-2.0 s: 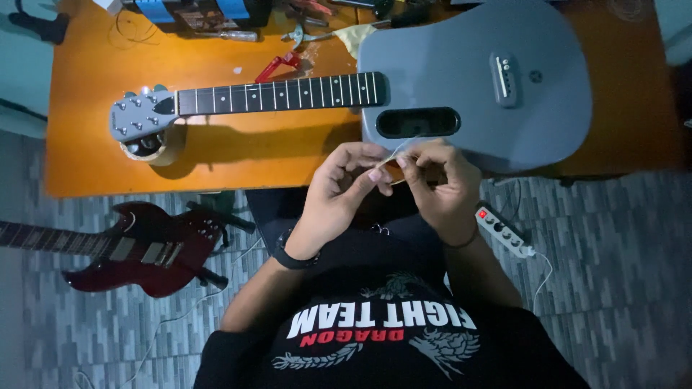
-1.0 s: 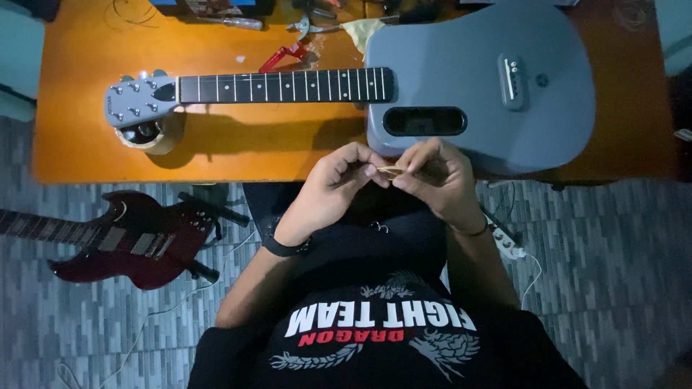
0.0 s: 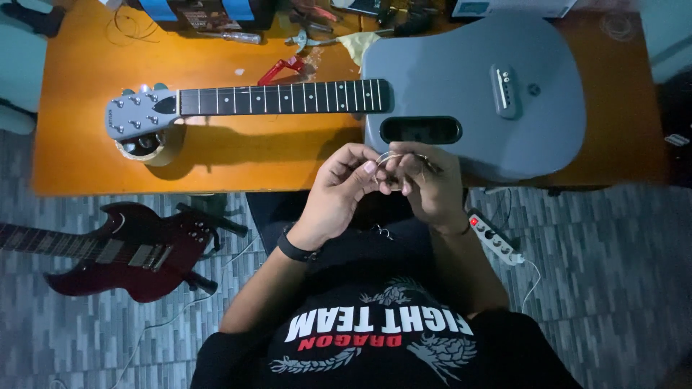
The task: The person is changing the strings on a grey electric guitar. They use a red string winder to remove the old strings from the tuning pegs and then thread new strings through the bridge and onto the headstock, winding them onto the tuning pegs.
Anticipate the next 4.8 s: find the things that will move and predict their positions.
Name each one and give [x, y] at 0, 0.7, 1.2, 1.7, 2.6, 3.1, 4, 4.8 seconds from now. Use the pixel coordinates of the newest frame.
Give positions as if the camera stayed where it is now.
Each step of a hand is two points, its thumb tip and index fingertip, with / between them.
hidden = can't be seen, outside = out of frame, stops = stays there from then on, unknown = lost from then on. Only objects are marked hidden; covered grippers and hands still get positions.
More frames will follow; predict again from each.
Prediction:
bronze guitar string: [401, 162] [385, 171] [384, 171] [389, 168] [387, 162] [367, 174] [386, 156] [380, 162]
left hand: [371, 164]/[381, 154] [365, 163]/[368, 147] [370, 167]/[372, 153] [362, 159]/[368, 150] [366, 172]/[374, 169] [357, 163]/[359, 168] [362, 176]/[361, 165] [355, 157]/[366, 156]
right hand: [408, 158]/[399, 146] [411, 183]/[404, 170] [392, 174]/[393, 168] [405, 160]/[407, 153] [421, 159]/[406, 135] [389, 181]/[383, 173] [409, 163]/[401, 150] [403, 168]/[399, 154]

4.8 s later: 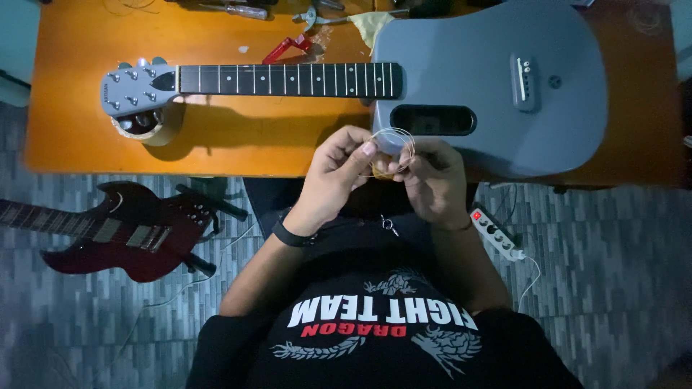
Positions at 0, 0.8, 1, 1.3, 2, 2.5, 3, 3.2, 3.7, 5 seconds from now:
bronze guitar string: [391, 150] [378, 147] [380, 148] [382, 153] [396, 164] [414, 123] [402, 129] [394, 120] [354, 99] [302, 222]
left hand: [367, 143]/[378, 142] [352, 140]/[360, 135] [356, 142]/[364, 138] [359, 140]/[365, 136] [385, 148]/[391, 143] [364, 141]/[377, 129] [287, 126]/[293, 146] [251, 116]/[246, 128] [103, 92]/[118, 103] [224, 182]/[224, 177]
right hand: [415, 157]/[411, 142] [410, 152]/[406, 143] [401, 148]/[397, 142] [382, 159]/[381, 152] [389, 173]/[384, 165] [465, 132]/[450, 128] [593, 126]/[584, 115] [613, 127]/[615, 98] [612, 129]/[612, 111] [384, 227]/[365, 215]

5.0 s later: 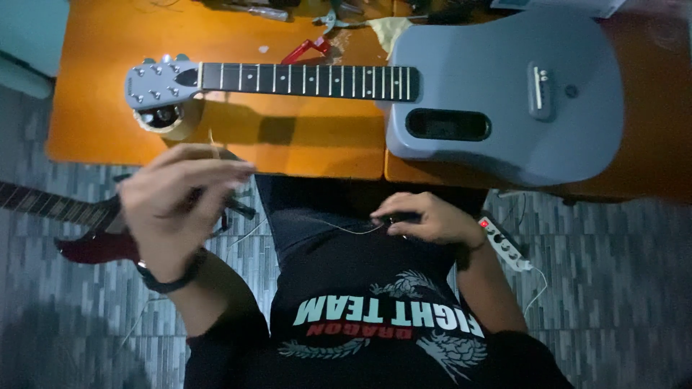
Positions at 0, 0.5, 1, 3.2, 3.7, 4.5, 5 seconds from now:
bronze guitar string: [314, 221] [405, 188] [328, 228] [267, 140] [328, 152] [459, 177] [444, 149]
white bridge pin: hidden hidden hidden hidden hidden [558, 109] [588, 94]
left hand: [242, 178]/[242, 173] [398, 182]/[395, 187] [371, 150]/[375, 150] [324, 112]/[321, 109] [352, 161]/[348, 159] [474, 100]/[484, 95] [526, 69]/[538, 70]
right hand: [393, 231]/[375, 218] [401, 200]/[401, 198] [408, 118]/[405, 111] unknown

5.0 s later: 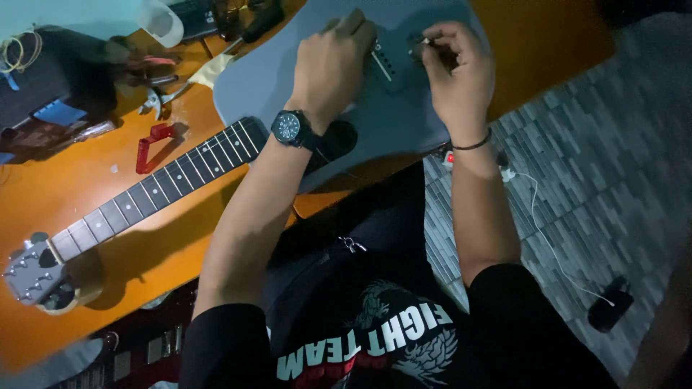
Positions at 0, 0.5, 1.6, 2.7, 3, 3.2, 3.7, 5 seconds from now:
bronze guitar string: [333, 166] [353, 175] [359, 173] [360, 171] [367, 164] [360, 166] [345, 168] [216, 215]
white bridge pin: [426, 41] [406, 44] [386, 46] hidden hidden hidden [375, 32] hidden
left hand: [358, 45]/[370, 40] [366, 51]/[376, 44] [370, 55]/[378, 43] [376, 44]/[379, 33] [379, 33]/[379, 31] [388, 30]/[388, 15] [352, 41]/[362, 23] [204, 232]/[213, 225]
right hand: [424, 46]/[427, 37] [411, 50]/[408, 38] [396, 51]/[390, 40] [393, 49]/[385, 40] [401, 35]/[405, 56] [426, 39]/[421, 52] [405, 52]/[395, 47] [360, 78]/[356, 62]

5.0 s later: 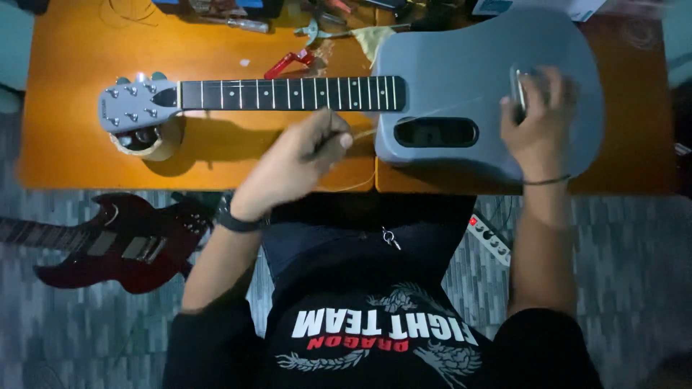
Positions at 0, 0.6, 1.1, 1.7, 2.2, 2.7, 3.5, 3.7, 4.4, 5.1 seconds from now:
bronze guitar string: [362, 134] [323, 184] [251, 97] [242, 97] [290, 98] [243, 87] [265, 64] stops
left hand: [346, 141]/[350, 142] [244, 196]/[247, 191] [129, 126]/[125, 127] [112, 104]/[114, 105] [103, 96]/[106, 101] [58, 100]/[78, 109] [108, 99]/[111, 92] stops
right hand: [501, 102]/[508, 88] [366, 184]/[358, 175] [295, 98]/[291, 94] [267, 102]/[239, 96] [195, 97]/[187, 98] [64, 115]/[71, 104] [145, 79]/[139, 79] [134, 80]/[135, 82] [137, 78]/[132, 80] [127, 71]/[125, 72]

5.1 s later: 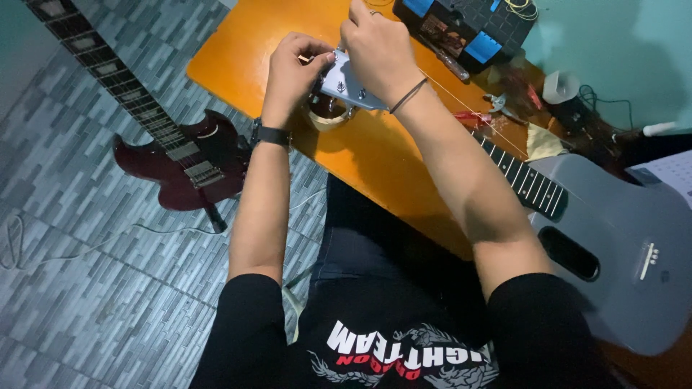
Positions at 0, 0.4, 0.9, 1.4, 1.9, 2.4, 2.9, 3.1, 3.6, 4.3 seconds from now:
bronze guitar string: [476, 113] [473, 121] [475, 138] [502, 143] [514, 163] [513, 157] [488, 153] [489, 152] [512, 166] [498, 155]
left hand: [331, 55]/[332, 52] [320, 48]/[315, 51] [311, 38]/[313, 42] [315, 31]/[315, 37] stops
right hand: [354, 41]/[353, 41] [343, 59]/[344, 62] [353, 57]/[348, 63] [391, 69]/[390, 58] [404, 90]/[403, 76] [382, 66]/[384, 67] [376, 98]/[366, 85] [375, 100]/[361, 66] [400, 106]/[405, 97] [411, 100]/[409, 94]

